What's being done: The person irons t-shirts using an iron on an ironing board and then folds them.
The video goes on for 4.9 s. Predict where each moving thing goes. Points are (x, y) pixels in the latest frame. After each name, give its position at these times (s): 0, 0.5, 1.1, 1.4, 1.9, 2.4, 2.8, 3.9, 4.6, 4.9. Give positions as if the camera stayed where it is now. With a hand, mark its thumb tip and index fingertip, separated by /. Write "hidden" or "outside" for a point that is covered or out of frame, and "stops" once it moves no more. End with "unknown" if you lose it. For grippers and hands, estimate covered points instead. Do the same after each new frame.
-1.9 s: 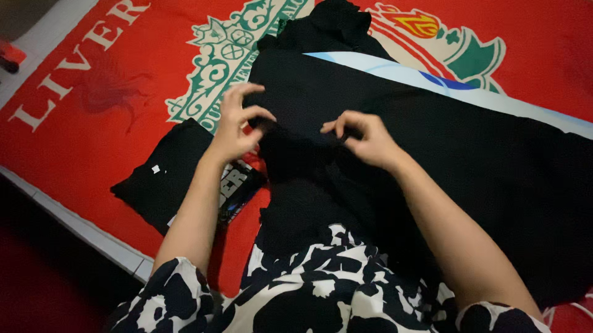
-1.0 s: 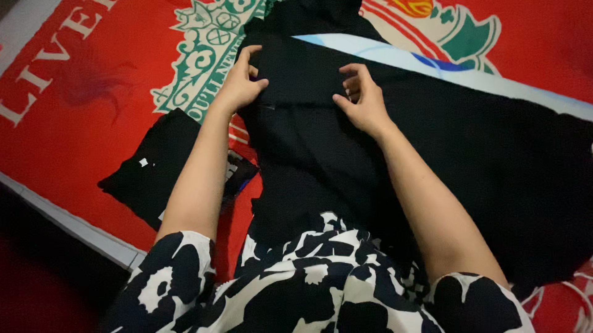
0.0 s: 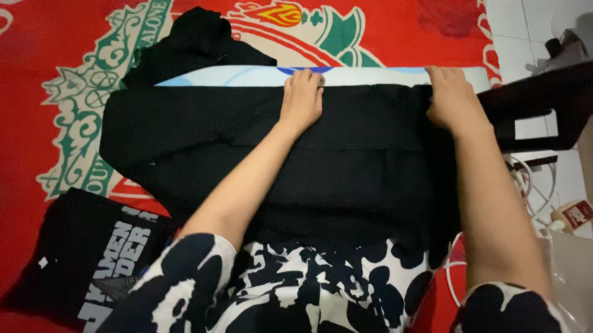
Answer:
plain black t-shirt: (292, 157) (298, 152) (289, 152) (304, 154) (298, 161) (299, 158) (301, 156) (310, 125) (301, 136) (295, 142)
left hand: (322, 92)/(323, 78) (321, 89)/(320, 84) (338, 113)/(334, 93) (315, 148)/(312, 118) (241, 225)/(237, 212) (228, 225)/(225, 215) (221, 201)/(210, 183) (147, 105)/(132, 98) (137, 165)/(120, 152) (127, 146)/(120, 151)
right hand: (437, 101)/(429, 70) (447, 88)/(450, 65) (393, 115)/(425, 86) (378, 145)/(373, 119) (293, 198)/(282, 192) (265, 233)/(274, 204) (318, 202)/(305, 171) (455, 121)/(473, 109) (478, 166)/(493, 148) (425, 141)/(432, 123)

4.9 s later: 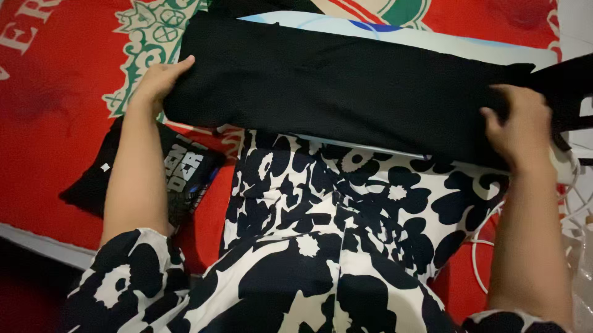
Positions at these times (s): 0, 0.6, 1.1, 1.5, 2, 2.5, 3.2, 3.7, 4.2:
plain black t-shirt: (352, 91) (353, 88) (340, 86) (353, 93) (338, 95) (329, 83) (338, 86) (345, 89) (343, 77)
left hand: (192, 64)/(181, 72) (194, 27)/(200, 29) (214, 29)/(208, 38) (207, 20)/(214, 16) (205, 44)/(212, 35) (180, 43)/(181, 42) (195, 67)/(205, 48) (205, 56)/(201, 48) (280, 73)/(272, 48)
right hand: (485, 113)/(499, 94) (512, 99)/(522, 82) (453, 92)/(470, 58) (283, 53)/(288, 56) (262, 46)/(266, 41) (275, 97)/(267, 93) (273, 113)/(230, 102) (301, 84)/(311, 41) (414, 104)/(433, 83)

